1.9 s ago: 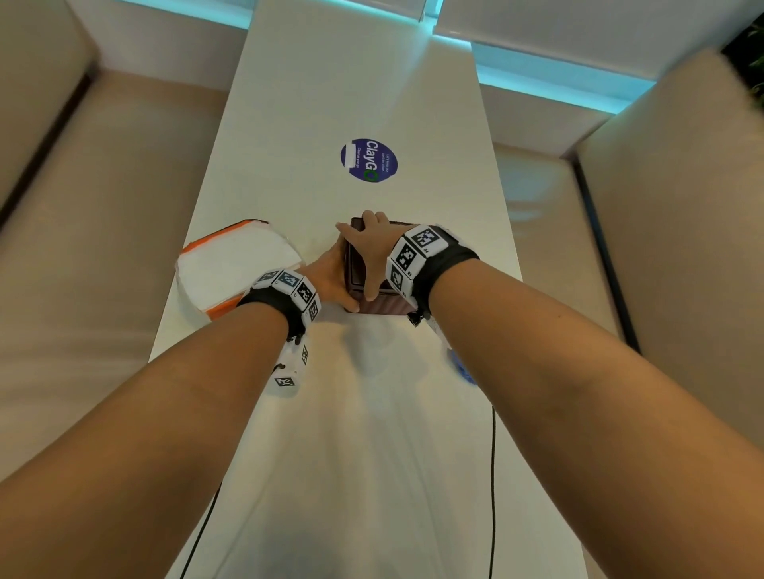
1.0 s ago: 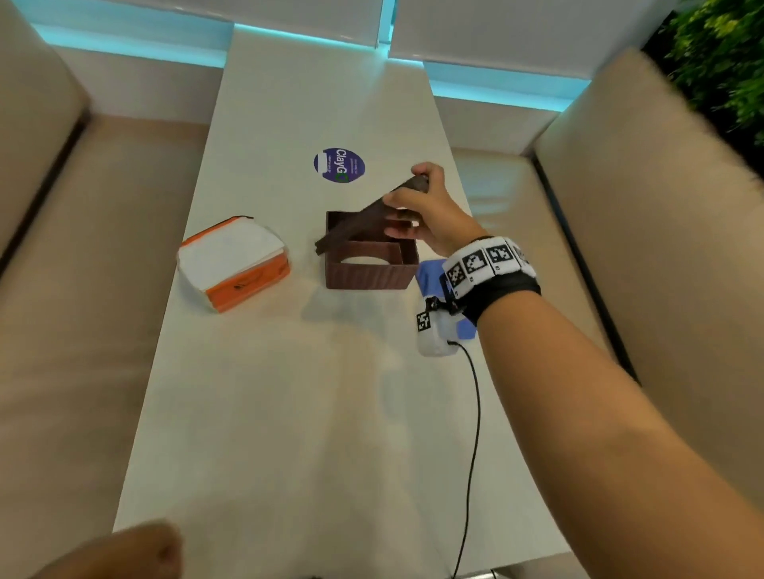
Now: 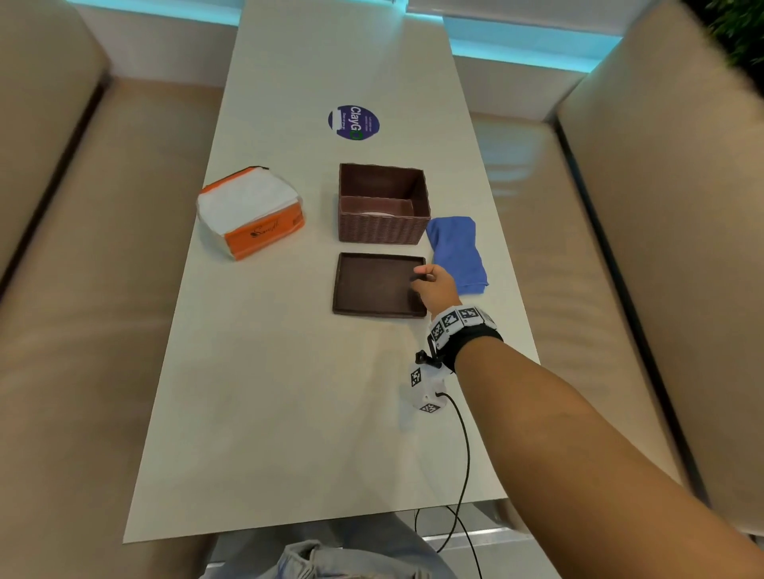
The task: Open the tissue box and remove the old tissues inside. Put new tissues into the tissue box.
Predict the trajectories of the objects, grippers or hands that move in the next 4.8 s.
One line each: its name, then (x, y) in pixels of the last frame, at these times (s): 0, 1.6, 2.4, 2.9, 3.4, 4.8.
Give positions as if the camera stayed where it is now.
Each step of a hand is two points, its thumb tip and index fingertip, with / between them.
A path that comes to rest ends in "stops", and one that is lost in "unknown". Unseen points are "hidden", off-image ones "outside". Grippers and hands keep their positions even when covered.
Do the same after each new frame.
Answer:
stack of white tissues: (247, 201) (247, 201) (243, 202) (232, 196) (270, 142) (374, 182)

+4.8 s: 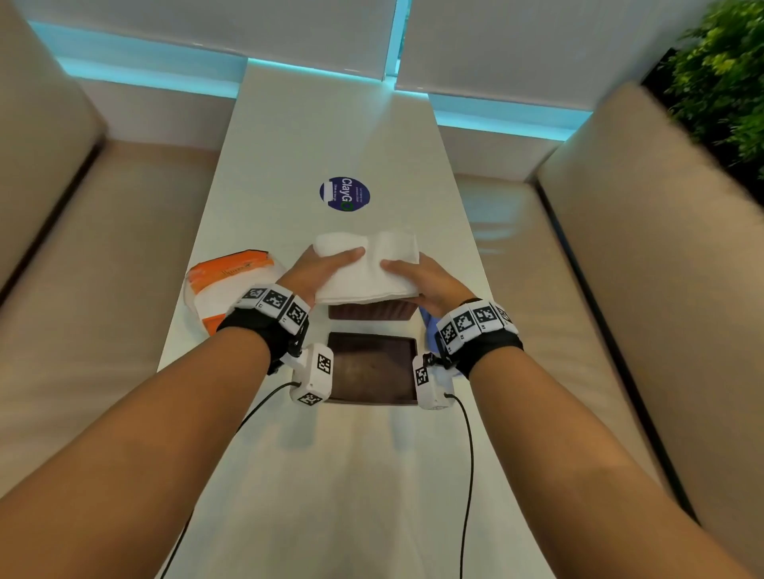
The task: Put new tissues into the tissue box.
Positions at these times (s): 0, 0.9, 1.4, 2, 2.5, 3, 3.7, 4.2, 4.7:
left hand: (361, 249)/(357, 245) (355, 270)/(336, 251) (313, 334)/(313, 309) unknown
right hand: (382, 261)/(380, 255) (403, 265)/(412, 267) (385, 259)/(409, 235) unknown

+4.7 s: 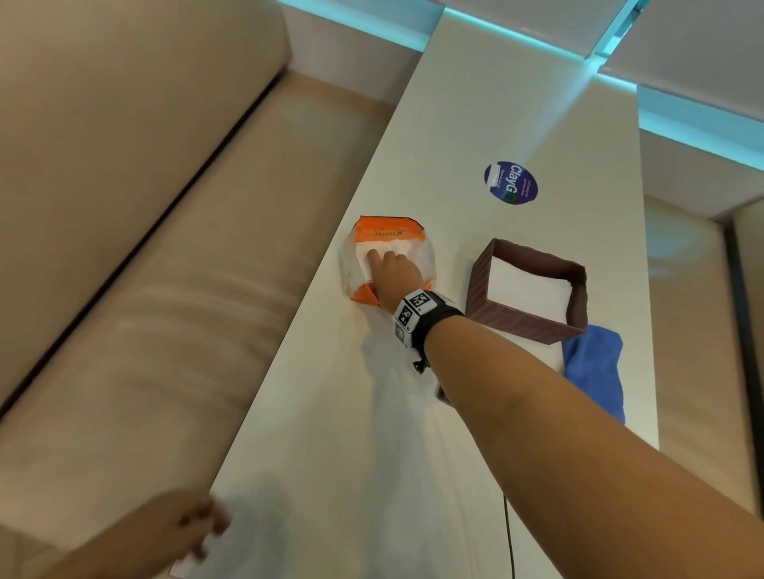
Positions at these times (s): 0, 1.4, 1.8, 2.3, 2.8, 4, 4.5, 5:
stack of white tissues: hidden (465, 223) (497, 265) (531, 229) (536, 256) (543, 279) (527, 279) hidden

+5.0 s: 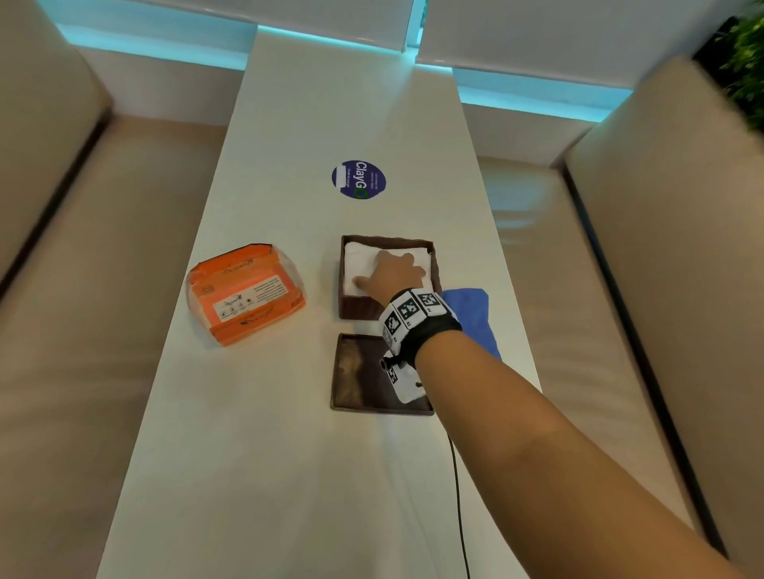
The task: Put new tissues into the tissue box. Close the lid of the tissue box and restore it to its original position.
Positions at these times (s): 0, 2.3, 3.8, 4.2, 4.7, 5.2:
flat dark brown lid: (380, 375) hidden hidden (391, 261) (390, 264) (388, 268)

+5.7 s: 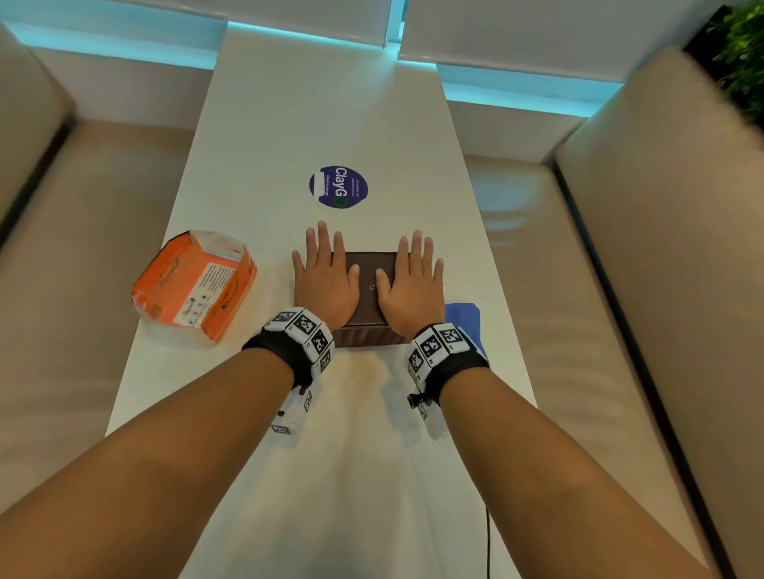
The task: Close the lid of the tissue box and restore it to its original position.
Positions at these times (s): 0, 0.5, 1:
brown woven tissue box: (368, 327) (369, 323) (375, 301)
left hand: (353, 265)/(337, 234) (349, 257)/(303, 244) (317, 227)/(334, 271)
right hand: (383, 271)/(405, 241) (392, 264)/(421, 242) (434, 226)/(421, 273)

